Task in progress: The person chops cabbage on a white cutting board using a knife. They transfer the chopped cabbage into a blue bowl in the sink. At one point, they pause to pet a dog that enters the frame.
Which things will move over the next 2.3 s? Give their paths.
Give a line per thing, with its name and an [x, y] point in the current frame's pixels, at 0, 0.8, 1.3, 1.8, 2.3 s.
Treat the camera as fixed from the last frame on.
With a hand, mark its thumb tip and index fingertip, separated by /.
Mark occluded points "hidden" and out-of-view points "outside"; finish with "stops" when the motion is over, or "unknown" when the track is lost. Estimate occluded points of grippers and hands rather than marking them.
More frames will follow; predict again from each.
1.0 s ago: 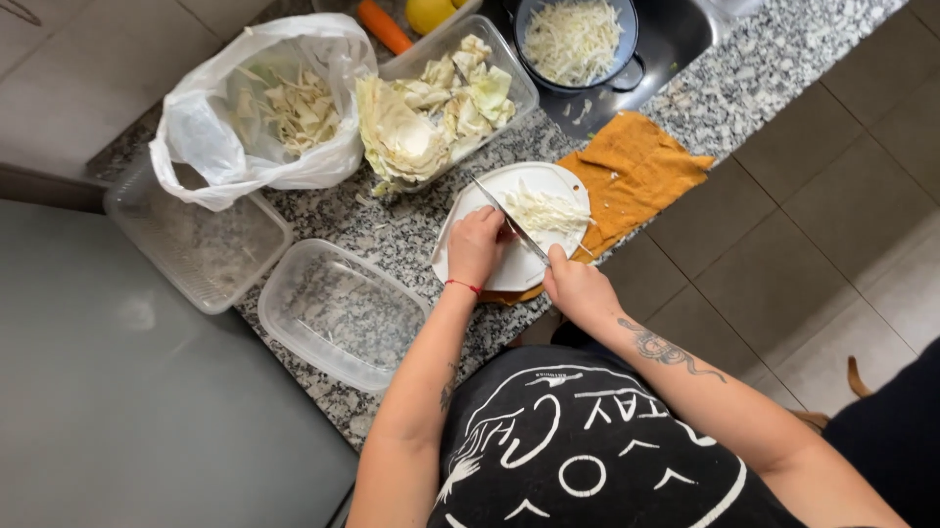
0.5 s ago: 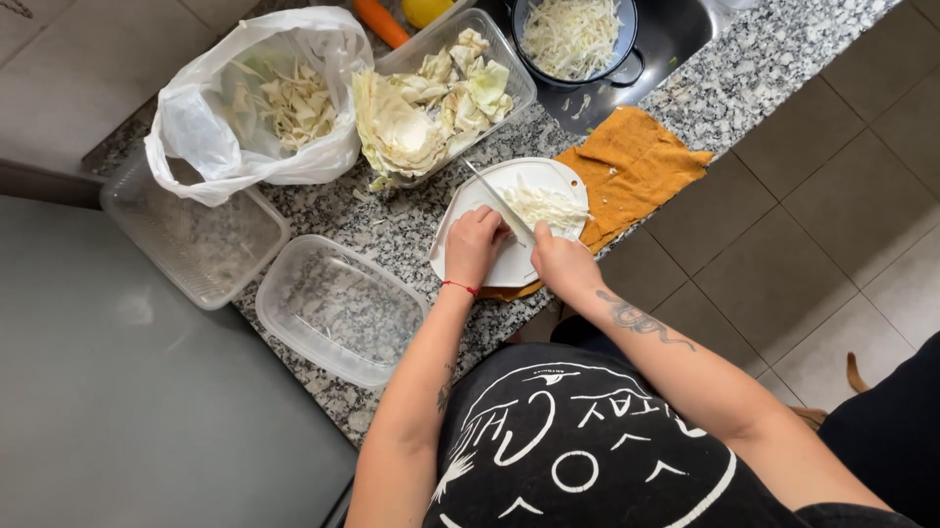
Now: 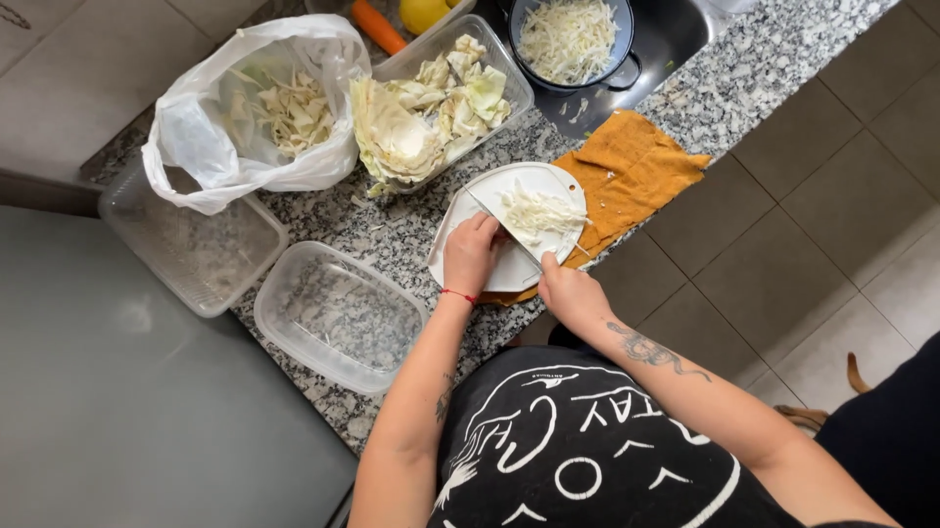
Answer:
white cutting board: [508, 226] [554, 206] [578, 5] [555, 19] [575, 161]
kitchen knife with black handle: [517, 242] [626, 147] [628, 11] stops
small pile of shredded cabbage: [542, 214] [589, 189] outside outside hidden
left hand: [504, 236]/[498, 233] [480, 196]/[472, 203] outside/[498, 7] outside/[476, 8] [503, 160]/[498, 178]
right hand: [543, 280]/[550, 273] [654, 191]/[667, 175] [681, 31]/[666, 19] [669, 22]/[659, 16] [663, 17]/[664, 16]

